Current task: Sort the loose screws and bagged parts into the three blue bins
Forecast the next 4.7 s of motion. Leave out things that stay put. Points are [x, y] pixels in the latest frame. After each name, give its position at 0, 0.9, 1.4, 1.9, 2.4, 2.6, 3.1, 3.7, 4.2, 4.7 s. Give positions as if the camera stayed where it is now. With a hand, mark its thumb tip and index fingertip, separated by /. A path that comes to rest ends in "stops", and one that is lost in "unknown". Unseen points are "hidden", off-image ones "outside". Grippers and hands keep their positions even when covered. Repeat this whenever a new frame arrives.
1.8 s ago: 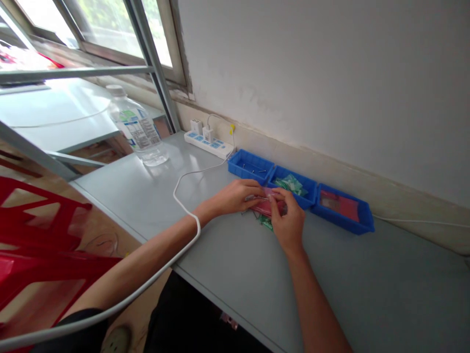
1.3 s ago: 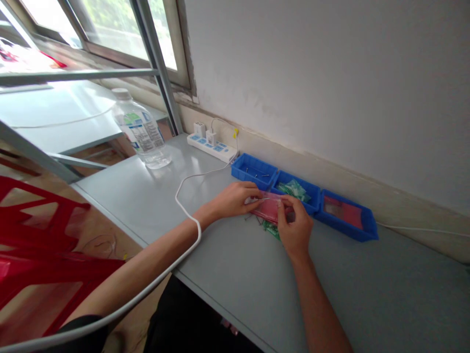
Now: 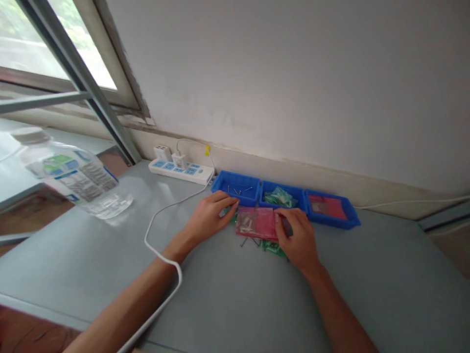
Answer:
pink zip bag of parts: [256, 221] [255, 201] [292, 210] [334, 202] [329, 201] [328, 205] stops
pink zip bag of parts: hidden [264, 220] [264, 220] [264, 220] [264, 220] [264, 220] [273, 222] [270, 226] [275, 211] [287, 220]
left hand: [237, 205]/[241, 205] [243, 205]/[248, 203] [285, 200]/[279, 193] [316, 211]/[319, 212] [312, 213]/[313, 210] [305, 214]/[305, 211] [269, 226]/[272, 217] [253, 228]/[269, 219] [266, 206]/[267, 186] [284, 212]/[281, 204]
right hand: [279, 217]/[273, 213] [287, 213]/[282, 209] [291, 207]/[288, 205] [341, 201]/[360, 187] [313, 203]/[314, 204] [309, 208]/[310, 204] [285, 218]/[282, 215] [273, 231]/[270, 217] [283, 221]/[287, 207] [294, 216]/[299, 198]

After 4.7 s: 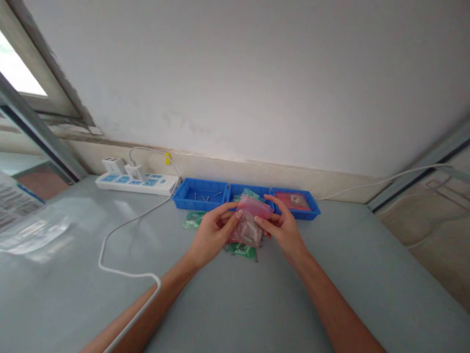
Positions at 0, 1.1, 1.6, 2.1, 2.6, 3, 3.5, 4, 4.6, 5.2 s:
pink zip bag of parts: [250, 221] [292, 200] [292, 200] [292, 200] [292, 200] hidden hidden hidden hidden hidden
pink zip bag of parts: hidden [241, 227] [242, 224] [243, 226] [240, 214] [294, 195] [293, 196] stops
pink zip bag of parts: hidden hidden hidden hidden [254, 233] [254, 233] [254, 233] [247, 228] [245, 209] [257, 215]
left hand: [245, 212]/[246, 205] [242, 239]/[247, 225] [237, 238]/[239, 234] [238, 231]/[242, 232] [233, 202]/[233, 204] [261, 209]/[263, 203] [272, 218]/[274, 210] [245, 229]/[251, 220] [233, 212]/[238, 208] [252, 208]/[252, 208]
right hand: [256, 215]/[263, 198] [274, 213]/[269, 206] [249, 238]/[246, 221] [249, 239]/[247, 216] [253, 224]/[258, 204] [291, 202]/[307, 185] [292, 201]/[292, 201] [282, 211]/[277, 204] [262, 224]/[258, 208] [263, 220]/[265, 204]

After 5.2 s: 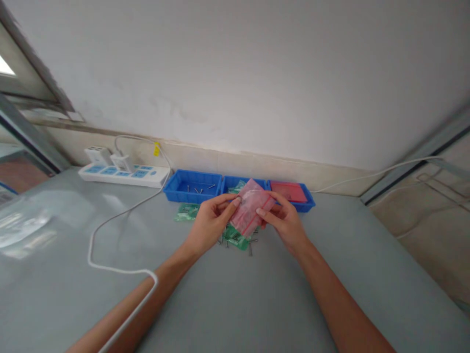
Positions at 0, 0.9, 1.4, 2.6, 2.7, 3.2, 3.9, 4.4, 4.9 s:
pink zip bag of parts: [251, 207] [287, 191] stops
small green bag of parts: [238, 238] [238, 238] [238, 238] [263, 191] [262, 185] [244, 195] [244, 195] hidden hidden
small green bag of parts: [250, 220] [250, 220] [250, 220] [250, 220] [250, 220] [250, 220] [243, 219] [251, 203] [247, 192]
left hand: [246, 200]/[246, 201] [276, 206]/[276, 195] [232, 210]/[238, 207] [232, 210]/[237, 204] [232, 213]/[237, 204] [231, 216]/[237, 207] [229, 218]/[237, 207] [237, 215]/[243, 199] [211, 210]/[217, 209]
right hand: [256, 212]/[259, 197] [289, 196]/[289, 187] [280, 201]/[276, 194] [265, 198]/[267, 193] [264, 194]/[263, 189] [253, 212]/[248, 208] [255, 221]/[243, 214] [254, 203]/[257, 198] [245, 208]/[243, 197]

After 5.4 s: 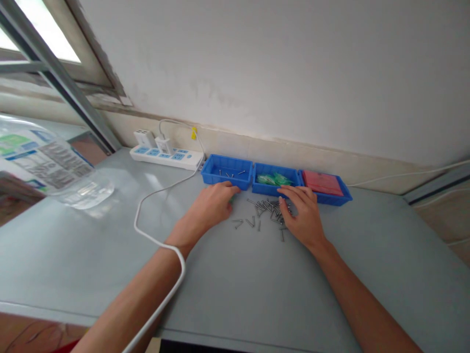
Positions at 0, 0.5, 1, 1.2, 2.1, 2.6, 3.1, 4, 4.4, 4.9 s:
small green bag of parts: [239, 187] [247, 184] [272, 196] [286, 182] [283, 178] stops
metal screw: hidden hidden hidden hidden hidden hidden hidden [275, 197] [276, 201] [241, 172]
left hand: [227, 204]/[241, 193] [242, 185]/[256, 174] [272, 193]/[268, 183] [263, 187]/[262, 178] [257, 198]/[261, 198] [229, 194]/[237, 193] [248, 204]/[253, 203] [262, 204]/[268, 199] [274, 210]/[276, 202] [244, 174]/[242, 174]
right hand: [282, 198]/[277, 191] [289, 197]/[282, 190] [277, 202]/[279, 195] [293, 186]/[293, 184] [290, 202]/[286, 199] [280, 218]/[283, 221] [280, 212]/[279, 214] [285, 202]/[286, 199] [278, 202]/[284, 191] [281, 203]/[278, 197]

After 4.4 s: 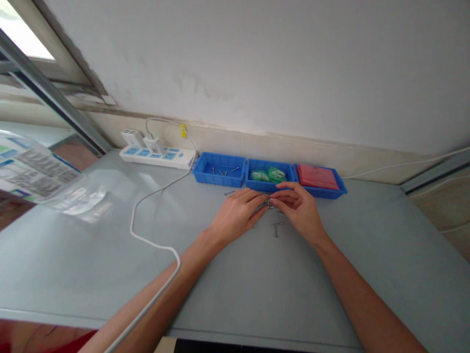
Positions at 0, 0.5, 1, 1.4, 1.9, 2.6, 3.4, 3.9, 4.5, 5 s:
metal screw: [268, 199] [232, 170] [232, 169] [234, 168] hidden hidden hidden hidden hidden hidden
left hand: [266, 209]/[269, 200] [235, 174]/[233, 173] [239, 184]/[242, 180] [234, 183]/[242, 179] [228, 198]/[230, 203] [265, 207]/[264, 205] [253, 204]/[254, 201] [245, 200]/[254, 196] [242, 197]/[245, 200] [258, 200]/[261, 199]
right hand: [270, 200]/[276, 188] [273, 201]/[271, 195] [276, 201]/[270, 196] [286, 197]/[280, 195] [281, 201]/[275, 198] [269, 204]/[270, 199] [276, 202]/[273, 201] [274, 207]/[268, 205] [274, 205]/[267, 205] [272, 200]/[270, 193]

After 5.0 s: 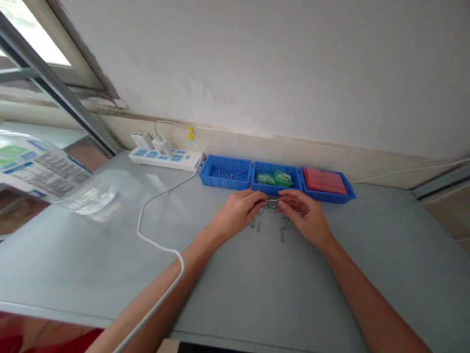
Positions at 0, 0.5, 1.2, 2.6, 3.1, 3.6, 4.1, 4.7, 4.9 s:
metal screw: [272, 199] [271, 203] [239, 172] hidden hidden hidden hidden hidden hidden
metal screw: hidden hidden [237, 227] [241, 174] hidden hidden hidden hidden hidden
metal screw: hidden hidden hidden hidden [252, 214] [259, 206] [249, 178] hidden hidden
left hand: [265, 203]/[267, 202] [266, 207]/[271, 203] [241, 188]/[242, 188] [243, 180]/[240, 181] [245, 217]/[251, 219] [253, 207]/[257, 209] [245, 184]/[247, 182] [251, 212]/[257, 207] [251, 209]/[253, 212]
right hand: [279, 204]/[277, 196] [274, 208]/[274, 204] [276, 205]/[274, 202] [273, 212]/[267, 210] [275, 211]/[269, 209] stops

